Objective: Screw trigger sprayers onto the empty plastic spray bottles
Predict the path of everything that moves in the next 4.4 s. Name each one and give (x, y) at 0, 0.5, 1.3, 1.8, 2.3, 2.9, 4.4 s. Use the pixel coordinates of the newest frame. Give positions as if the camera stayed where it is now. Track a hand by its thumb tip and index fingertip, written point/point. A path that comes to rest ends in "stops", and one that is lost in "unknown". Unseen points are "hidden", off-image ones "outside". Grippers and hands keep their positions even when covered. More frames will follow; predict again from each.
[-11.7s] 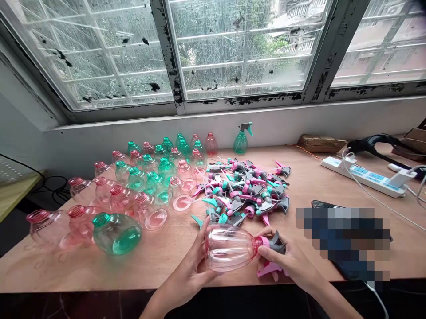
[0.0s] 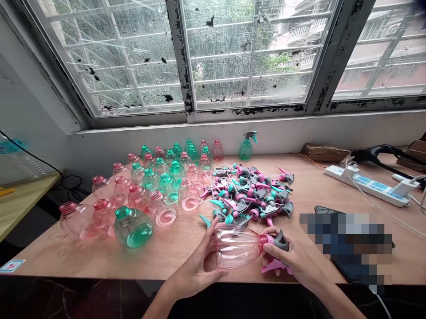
left hand: (227, 274)/(216, 219) (229, 278)/(215, 218) (227, 277)/(216, 221) (223, 261)/(216, 220) (226, 272)/(217, 222) stops

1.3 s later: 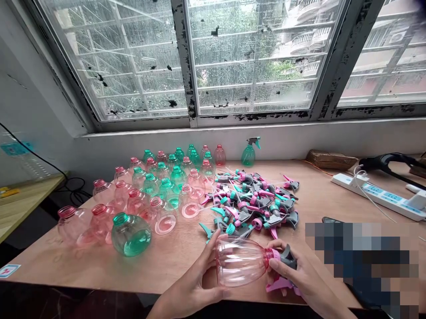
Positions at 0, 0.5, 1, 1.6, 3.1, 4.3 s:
left hand: (228, 295)/(218, 231) (224, 276)/(217, 230) (227, 289)/(219, 231) stops

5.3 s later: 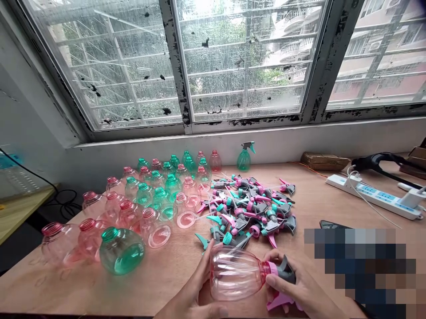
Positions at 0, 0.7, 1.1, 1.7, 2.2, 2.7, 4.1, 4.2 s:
left hand: (225, 314)/(214, 243) (224, 318)/(214, 243) (224, 308)/(212, 242) (221, 310)/(212, 240) (219, 306)/(213, 239) outside/(213, 241) outside/(213, 241) (216, 313)/(212, 239)

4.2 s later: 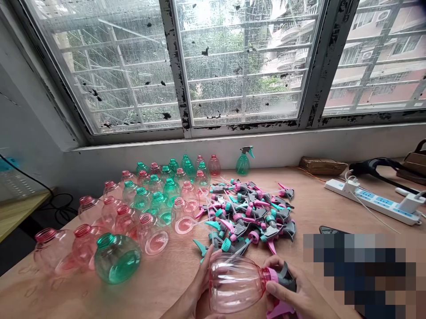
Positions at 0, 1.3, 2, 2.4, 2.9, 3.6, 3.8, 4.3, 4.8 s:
left hand: outside/(211, 246) outside/(213, 248) (212, 316)/(211, 245) outside/(212, 249) outside/(213, 249) (217, 312)/(211, 242) outside/(213, 243) outside/(211, 249) outside/(212, 248)

